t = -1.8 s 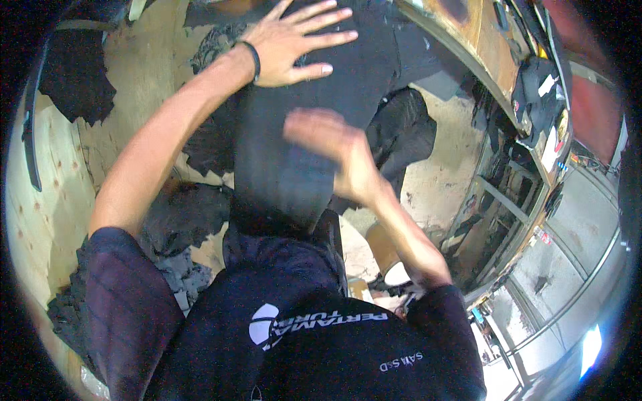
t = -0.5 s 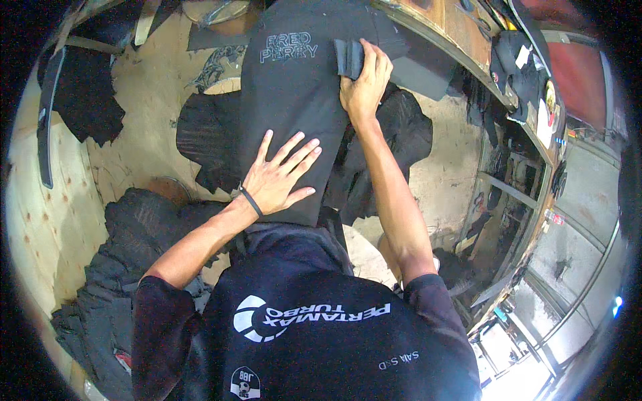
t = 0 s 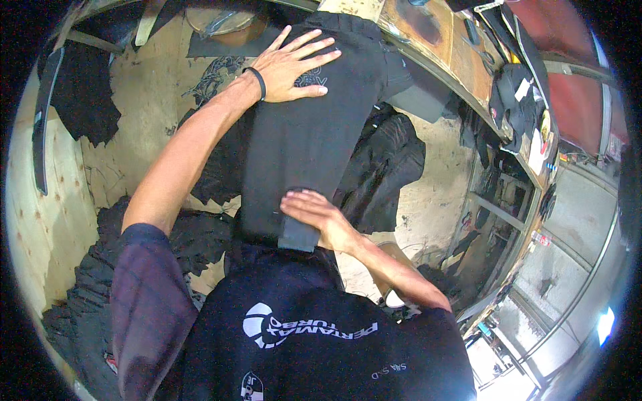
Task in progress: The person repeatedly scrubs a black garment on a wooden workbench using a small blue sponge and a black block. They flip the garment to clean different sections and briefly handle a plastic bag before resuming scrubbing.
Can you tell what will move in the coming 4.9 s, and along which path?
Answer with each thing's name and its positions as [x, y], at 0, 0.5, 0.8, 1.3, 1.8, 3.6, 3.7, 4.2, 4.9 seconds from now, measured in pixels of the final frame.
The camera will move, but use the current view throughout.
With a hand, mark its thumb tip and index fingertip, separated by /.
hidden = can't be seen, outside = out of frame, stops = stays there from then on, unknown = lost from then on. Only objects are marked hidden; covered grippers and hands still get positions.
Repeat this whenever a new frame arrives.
black trousers with Fred Perry logo: [309, 130] [308, 131] [306, 133] [310, 124] [307, 111] [299, 137] [306, 130] [310, 120] [310, 123]
small blue-black scrubbing block: [300, 229] [310, 220] [294, 238] [285, 192] [291, 157] [344, 78] [368, 83] [279, 198] [293, 200]
left hand: [320, 91]/[336, 54] [325, 86]/[336, 47] [328, 86]/[339, 47] [351, 90]/[364, 51] [352, 92]/[364, 51] [328, 74]/[317, 31] [335, 72]/[322, 25] [366, 57]/[341, 28] [369, 50]/[342, 19]
right hand: [316, 222]/[290, 196] [312, 231]/[288, 208] [303, 226]/[269, 207] [294, 213]/[267, 191] [293, 204]/[265, 175] [340, 104]/[363, 72] [352, 104]/[378, 83] [275, 211]/[255, 181] [282, 234]/[263, 215]

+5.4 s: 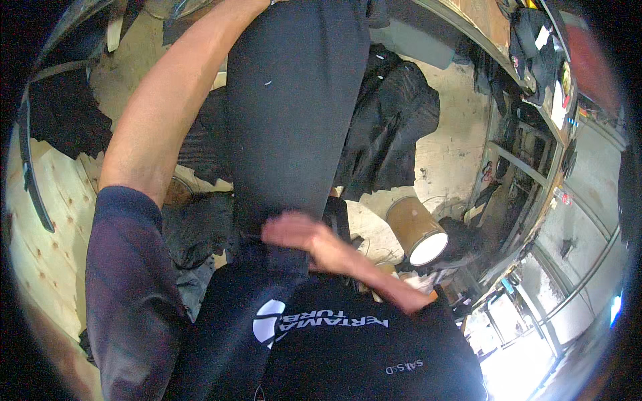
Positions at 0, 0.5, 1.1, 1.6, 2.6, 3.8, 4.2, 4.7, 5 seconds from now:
black trousers with Fred Perry logo: [296, 95] [294, 96] [292, 122] [292, 159] [279, 146] [288, 138] [302, 179] [295, 164] [285, 126]
small blue-black scrubbing block: [288, 253] [260, 240] [268, 258] [339, 261] [324, 268] [320, 223] [341, 253] [358, 220] [350, 102]
left hand: outside outside outside [306, 131]/[300, 79] [229, 217]/[225, 192] [237, 39]/[239, 38] [232, 144]/[221, 127] [237, 138]/[217, 120] [259, 48]/[222, 40]
right hand: [292, 240]/[265, 220] [266, 234]/[238, 214] [275, 237]/[256, 217] [320, 260]/[340, 243] [312, 273]/[326, 254] [298, 224]/[305, 202] [328, 256]/[337, 239] [338, 231]/[359, 200] [331, 103]/[355, 88]

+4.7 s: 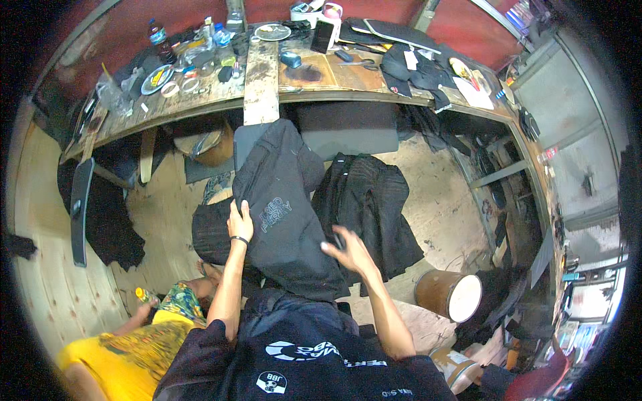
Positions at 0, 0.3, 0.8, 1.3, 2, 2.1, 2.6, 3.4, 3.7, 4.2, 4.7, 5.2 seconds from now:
black trousers with Fred Perry logo: [281, 211] [272, 194] [266, 246] [280, 223] [268, 176] [268, 185] [267, 181] [267, 173] [272, 153] [270, 171] [276, 167] [270, 171]
small blue-black scrubbing block: [338, 241] [301, 163] [296, 257] [318, 250] [299, 166] [306, 184] [301, 172] [265, 147] [260, 178] [253, 217] [266, 207] [262, 232]
left hand: [243, 201]/[231, 199] [249, 151]/[229, 154] [224, 235]/[219, 230] [281, 228]/[268, 200] [264, 169]/[235, 151] [278, 269]/[261, 252] [260, 172]/[253, 148] [297, 137]/[285, 125] [300, 135]/[285, 124] [301, 133]/[285, 122] [302, 132]/[285, 121] [293, 131]/[276, 119]
right hand: [322, 248]/[335, 229] [287, 162]/[303, 158] [281, 262]/[282, 234] [304, 252]/[321, 231] [286, 165]/[305, 151] [291, 181]/[307, 171] [291, 172]/[311, 157] [261, 162]/[254, 140] [255, 192]/[243, 178] [260, 211]/[245, 196] [267, 215]/[255, 199] [265, 237]/[257, 215]

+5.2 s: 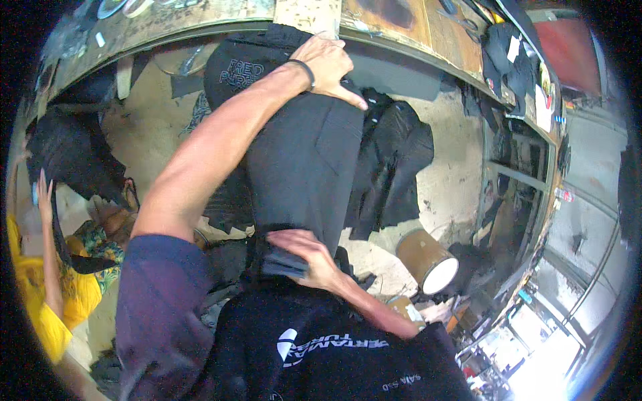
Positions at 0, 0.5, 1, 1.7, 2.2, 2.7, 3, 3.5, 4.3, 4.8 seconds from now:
black trousers with Fred Perry logo: [301, 160] [293, 174] [293, 171] [298, 169] [304, 163] [306, 154] [301, 160] [301, 169] [303, 151] [302, 148]
small blue-black scrubbing block: [286, 261] [328, 227] [348, 96] [282, 272] [292, 247] [306, 214] [303, 238] [320, 235] [291, 254] [290, 278]
left hand: [351, 106]/[321, 68] [276, 275]/[265, 252] [318, 121]/[296, 70] [349, 113]/[310, 88] [351, 106]/[306, 87] [346, 108]/[300, 88] [346, 107]/[301, 86] [340, 94]/[309, 79] [343, 78]/[323, 23] [344, 55]/[319, 19]
right hand: [288, 262]/[279, 236] [329, 221]/[339, 199] [342, 114]/[362, 87] [289, 261]/[263, 250] [299, 253]/[273, 238] [307, 251]/[291, 228] [311, 263]/[290, 240] [314, 230]/[315, 205] [303, 246]/[289, 223] [289, 263]/[266, 253]

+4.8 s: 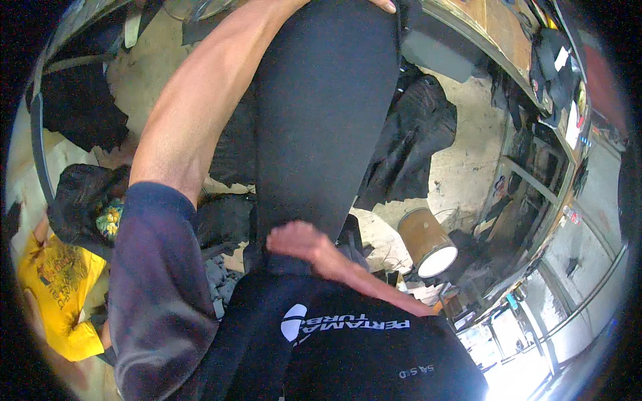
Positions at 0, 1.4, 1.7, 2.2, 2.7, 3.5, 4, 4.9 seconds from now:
black trousers with Fred Perry logo: [321, 110] [323, 112] [319, 107] [307, 137] [298, 181] [318, 163] [309, 166] [290, 191]
small blue-black scrubbing block: [289, 261] [282, 231] [311, 206] [352, 235] [346, 214] [363, 223] [351, 229] [273, 256]
left hand: [389, 12]/outside [387, 4]/outside [392, 8]/outside [377, 1]/outside [277, 264]/[273, 263] [334, 72]/[283, 15] [259, 135]/[250, 116] [248, 183]/[258, 173]
right hand: [289, 242]/[265, 229] [288, 253]/[266, 231] [298, 218]/[289, 181] [331, 233]/[358, 220] [328, 218]/[328, 200] [343, 220]/[382, 206] [337, 229]/[350, 212] [286, 240]/[278, 228]

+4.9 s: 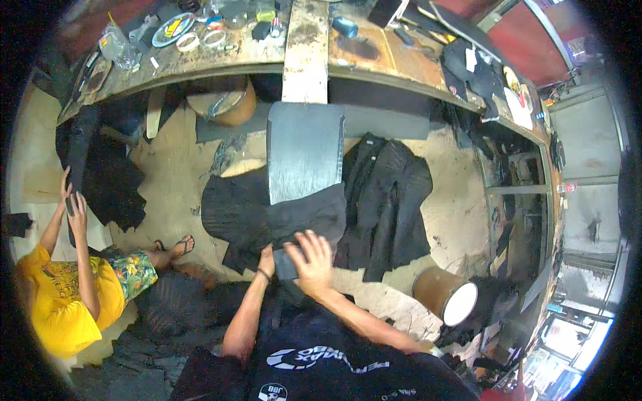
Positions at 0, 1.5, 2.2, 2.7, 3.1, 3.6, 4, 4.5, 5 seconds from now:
black trousers with Fred Perry logo: [296, 219] [304, 176] [304, 160] [305, 161] [308, 147] [311, 144] [310, 142] [304, 151] [310, 145]
small blue-black scrubbing block: [286, 264] [335, 149] [324, 114] [321, 114] [294, 206] [302, 240] [301, 208] [302, 135] [316, 237]
left hand: [262, 224]/[269, 220] [263, 174]/[251, 156] [309, 109]/[299, 109] [312, 98]/[272, 70] [321, 87]/[277, 75] [321, 83]/[279, 76] [317, 82]/[278, 76] stops
right hand: [296, 253]/[289, 230] [340, 162]/[345, 129] [325, 131]/[331, 98] [327, 124]/[330, 94] [307, 198]/[273, 180] [308, 235]/[284, 230] [307, 214]/[283, 204] [305, 184]/[288, 172] [319, 222]/[296, 201]

